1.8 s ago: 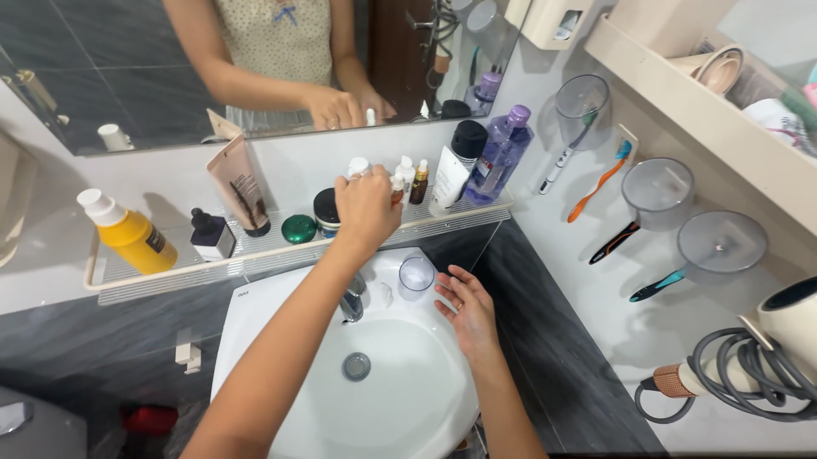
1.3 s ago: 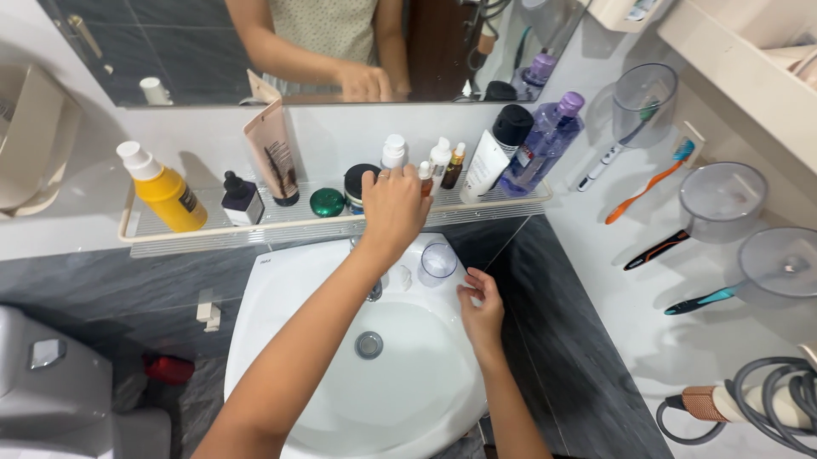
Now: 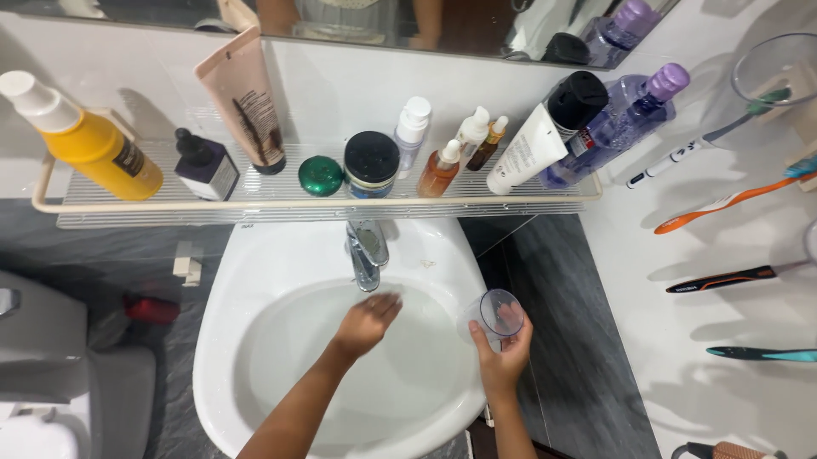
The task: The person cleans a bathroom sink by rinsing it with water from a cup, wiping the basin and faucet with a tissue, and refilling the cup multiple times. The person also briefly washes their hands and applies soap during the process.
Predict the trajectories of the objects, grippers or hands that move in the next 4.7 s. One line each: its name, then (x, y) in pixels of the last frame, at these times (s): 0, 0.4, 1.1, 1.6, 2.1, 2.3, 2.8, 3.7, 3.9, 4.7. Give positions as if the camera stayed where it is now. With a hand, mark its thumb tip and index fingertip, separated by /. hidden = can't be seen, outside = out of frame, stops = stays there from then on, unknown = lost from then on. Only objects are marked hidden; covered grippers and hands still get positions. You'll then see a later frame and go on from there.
clear plastic cup: (499, 315) (474, 313) (334, 324) (303, 248) (310, 247) stops
small white tissue wad: (393, 295) hidden hidden hidden hidden hidden hidden (380, 364) (373, 346) (253, 323)
left hand: (382, 318)/(393, 305) (354, 354)/(349, 344) (321, 341)/(315, 370) (318, 337)/(315, 357) (306, 364)/(311, 357) (319, 365)/(320, 363) (318, 366)/(318, 364) (322, 393)/(320, 372) (302, 406)/(299, 383) outside
right hand: (471, 324)/(510, 302) (453, 323)/(486, 295) (344, 341)/(368, 296) (286, 265)/(321, 220) (354, 331)/(359, 309) (376, 343)/(382, 316) (366, 358)/(371, 330) (377, 341)/(372, 344) (373, 342)/(369, 333) (277, 288)/(260, 283)

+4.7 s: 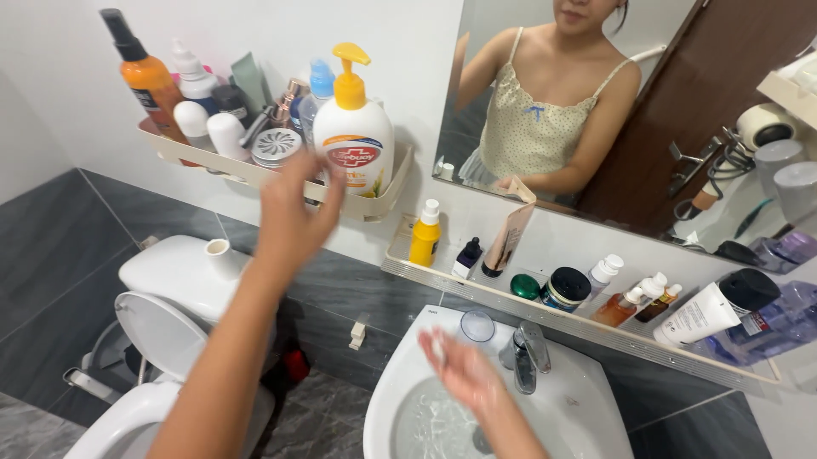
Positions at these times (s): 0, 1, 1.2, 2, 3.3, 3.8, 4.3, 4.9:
small white tissue wad: (438, 349) (381, 108) (372, 105) (463, 226) hidden hidden hidden hidden
left hand: (340, 179)/(335, 166) (328, 98)/(373, 60) (330, 96)/(372, 60) (363, 189)/(353, 145) (434, 363)/(423, 335) stops
right hand: (448, 338)/(435, 330) (393, 96)/(374, 76) (385, 94)/(369, 68) (483, 224)/(456, 202) (524, 380)/(543, 361) (515, 382)/(528, 355) (548, 390)/(565, 369) (511, 383)/(529, 358)

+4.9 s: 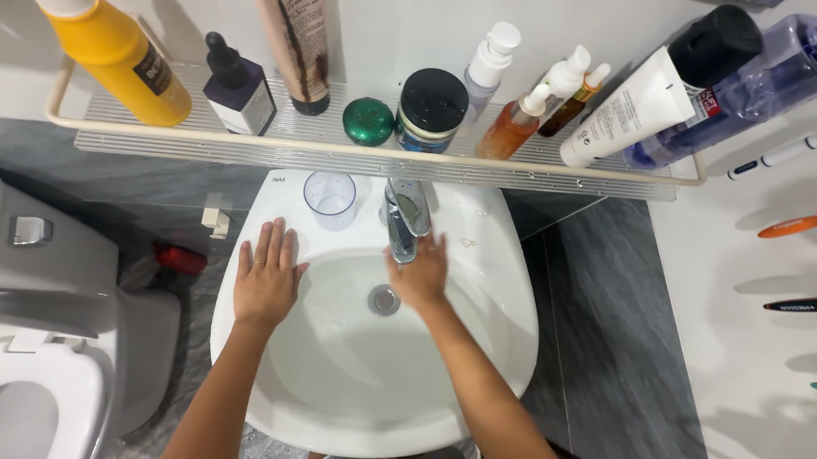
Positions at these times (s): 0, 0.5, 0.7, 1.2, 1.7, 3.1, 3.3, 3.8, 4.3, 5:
right hand: (408, 254)/(424, 221) (427, 261)/(446, 229) (483, 271)/(508, 241) (496, 277)/(529, 263) (466, 231)/(496, 213) (454, 195)/(466, 178) (471, 199)/(475, 186) (467, 188)/(469, 183) (474, 191)/(474, 186) (417, 179)/(419, 166)

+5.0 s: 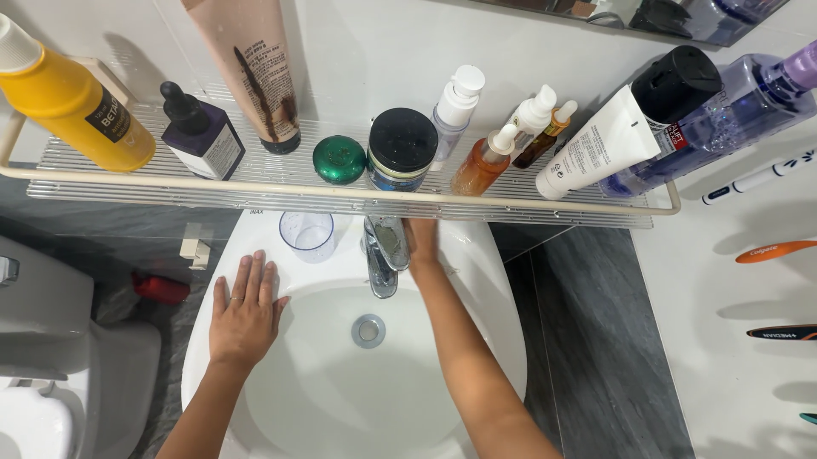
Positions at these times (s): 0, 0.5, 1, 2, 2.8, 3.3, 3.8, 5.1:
clear plastic cup: (308, 233) (308, 233) (308, 233) (293, 266) (244, 313) (221, 307) (212, 307) (165, 306)
left hand: (286, 300)/(269, 264) (284, 298)/(268, 263) (288, 297)/(271, 262) (321, 288)/(279, 255) (255, 340)/(231, 286) (231, 335)/(211, 281) (223, 334)/(203, 282) (181, 329)/(150, 286)
right hand: (404, 208)/(406, 194) (407, 233)/(406, 226) (411, 243)/(409, 235) (412, 274)/(415, 264) (377, 211)/(384, 210) (376, 238)/(380, 235) (354, 225)/(354, 222) (327, 230)/(330, 228)

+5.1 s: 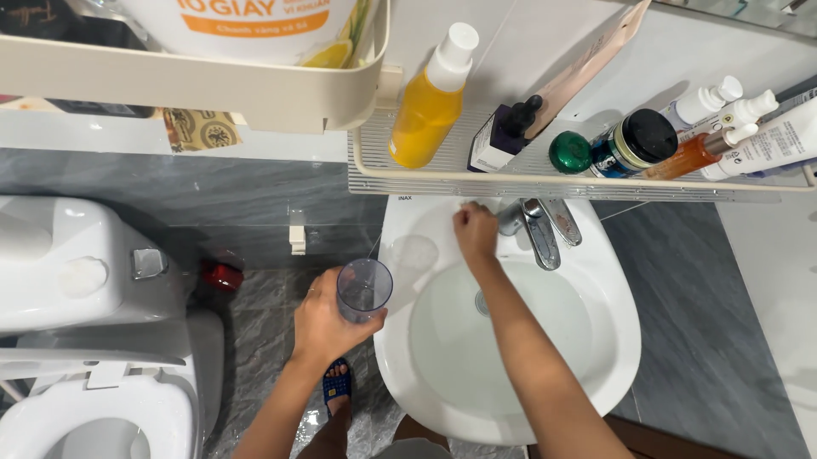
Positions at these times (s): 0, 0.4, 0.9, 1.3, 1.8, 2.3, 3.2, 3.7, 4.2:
clear plastic cup: (364, 289) (356, 285) (355, 285) (352, 287) (354, 292) (363, 291) (345, 294) (333, 297) (330, 299)
small white tissue wad: (462, 210) (442, 223) (417, 238) (396, 251) hidden hidden (421, 238) hidden hidden
left hand: (381, 311)/(347, 271) (374, 308)/(337, 268) (370, 310)/(338, 272) (368, 316)/(333, 277) (370, 317)/(335, 279) (378, 318)/(343, 278) (366, 315)/(332, 279) (356, 320)/(321, 284) (359, 320)/(322, 286)
right hand: (452, 216)/(454, 215) (447, 196)/(450, 195) (414, 210)/(410, 203) (411, 240)/(407, 233) (433, 206)/(434, 208) (427, 264)/(428, 263) (434, 237)/(436, 234) (493, 192)/(500, 187) (497, 193)/(506, 186)

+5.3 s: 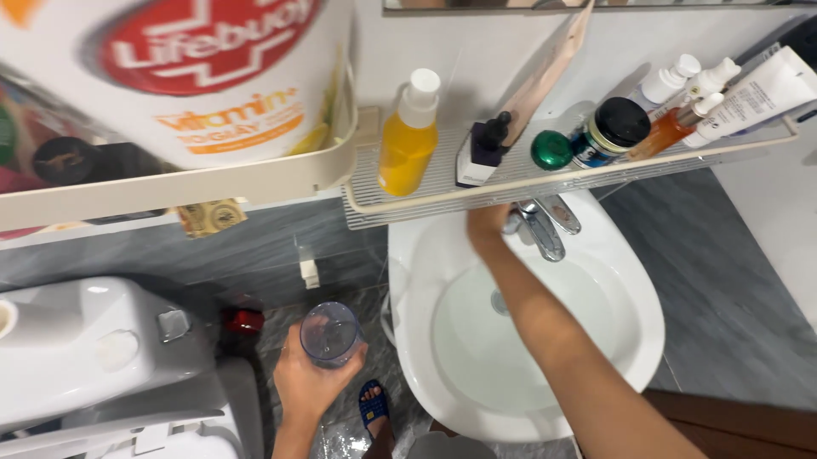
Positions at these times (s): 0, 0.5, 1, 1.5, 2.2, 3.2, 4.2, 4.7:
clear plastic cup: (329, 334) (361, 327) (372, 321) (336, 350) (385, 396) outside outside outside
small white tissue wad: hidden hidden (454, 260) (476, 247) hidden hidden (389, 401) hidden
left hand: (362, 345)/(321, 323) (389, 344)/(352, 310) (396, 339)/(359, 307) (364, 362)/(323, 340) (419, 407)/(370, 387) outside outside outside
right hand: (480, 208)/(485, 205) (487, 249)/(482, 242) (468, 264)/(464, 258) (475, 253)/(470, 245) (535, 241)/(537, 241) (413, 267)/(411, 266) (398, 396)/(393, 397) (432, 390)/(428, 390)

